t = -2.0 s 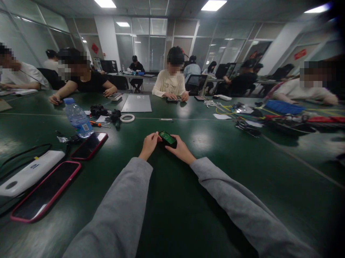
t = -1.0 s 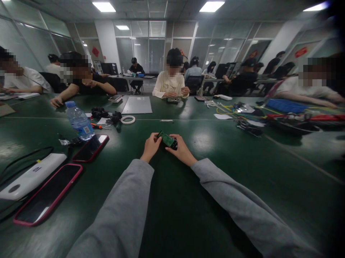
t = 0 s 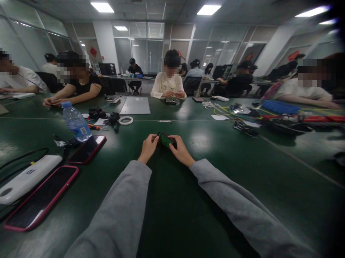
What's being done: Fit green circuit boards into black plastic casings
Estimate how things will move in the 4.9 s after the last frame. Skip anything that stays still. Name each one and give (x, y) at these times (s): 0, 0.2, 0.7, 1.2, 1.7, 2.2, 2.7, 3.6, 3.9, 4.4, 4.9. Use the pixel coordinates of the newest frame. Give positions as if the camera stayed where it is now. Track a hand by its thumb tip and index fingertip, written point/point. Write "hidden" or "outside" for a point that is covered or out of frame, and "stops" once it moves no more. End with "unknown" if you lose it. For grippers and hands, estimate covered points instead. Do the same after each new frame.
green circuit board: (165, 140) (165, 141) (168, 141) (163, 141) (165, 142) (166, 142) (166, 142) (163, 141) (163, 141) (162, 141) (159, 142)
left hand: (158, 137)/(158, 137) (159, 138)/(158, 136) (164, 145)/(163, 140) (156, 143)/(156, 132) (161, 145)/(160, 133) (164, 146)/(161, 134) (163, 146)/(160, 134) (157, 142)/(153, 135) (156, 141)/(153, 138) (155, 140)/(155, 139) (153, 138)/(150, 133)
right hand: (171, 144)/(169, 137) (171, 145)/(168, 138) (177, 144)/(179, 134) (173, 144)/(169, 136) (175, 144)/(169, 137) (178, 143)/(173, 135) (177, 143)/(173, 135) (170, 146)/(171, 136) stops

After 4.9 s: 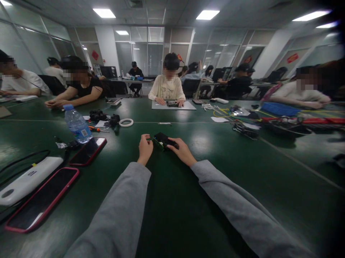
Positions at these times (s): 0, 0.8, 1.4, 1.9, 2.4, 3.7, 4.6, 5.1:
green circuit board: (158, 144) (158, 143) (156, 138) (154, 135) (170, 136) (152, 136) (149, 139) (149, 138)
black plastic casing: (165, 140) (166, 140) (171, 138) (171, 139) hidden (171, 139) (218, 148) (269, 157)
left hand: (152, 140)/(150, 135) (165, 149)/(154, 134) (163, 143)/(149, 131) (160, 140)/(147, 129) (170, 149)/(170, 138) (147, 133)/(152, 133) (142, 133)/(150, 135) (142, 133)/(151, 135)
right hand: (169, 146)/(168, 139) (170, 145)/(168, 138) (181, 138)/(178, 138) (182, 138)/(182, 136) (173, 143)/(171, 139) (170, 143)/(179, 134) unknown

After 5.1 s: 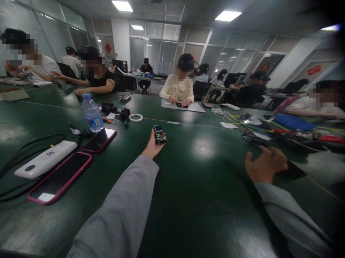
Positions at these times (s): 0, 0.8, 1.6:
green circuit board: (160, 135) (165, 131) (218, 145)
left hand: (153, 129)/(162, 132) (154, 128)/(163, 129) (167, 134)/(171, 133)

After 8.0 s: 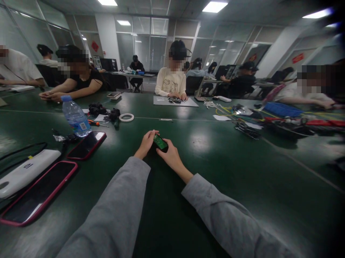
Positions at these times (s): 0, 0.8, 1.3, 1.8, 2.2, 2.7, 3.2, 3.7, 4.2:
green circuit board: (160, 142) (164, 140) stops
black plastic casing: (161, 145) (170, 138) (167, 142) (167, 141) (166, 141) (171, 141) stops
left hand: (155, 130)/(159, 132) (159, 136)/(159, 133) (159, 135)/(159, 132) (159, 135)/(159, 132) (157, 133)/(158, 130) (160, 134)/(158, 131) stops

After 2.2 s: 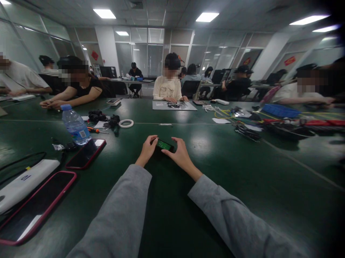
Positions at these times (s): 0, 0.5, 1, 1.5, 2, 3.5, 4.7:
left hand: (157, 139)/(157, 136) (160, 140)/(158, 137) (160, 142)/(159, 138) (159, 141)/(158, 138) (159, 141)/(158, 138) (160, 142)/(159, 138) (160, 145)/(160, 140)
right hand: (164, 151)/(172, 139) (172, 151)/(172, 142) (169, 151)/(170, 142) (166, 152)/(169, 142) (165, 152)/(168, 142) (171, 147)/(169, 141) (172, 149)/(170, 140)

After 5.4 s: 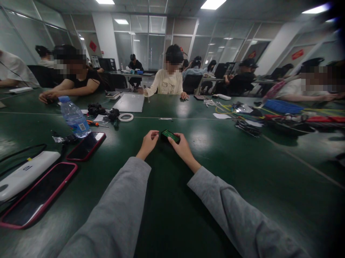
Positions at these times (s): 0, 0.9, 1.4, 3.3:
green circuit board: (170, 135) (163, 139) (164, 138) hidden
right hand: (171, 139)/(174, 134) (166, 148)/(164, 135) (168, 147)/(165, 133) (170, 142)/(172, 135)

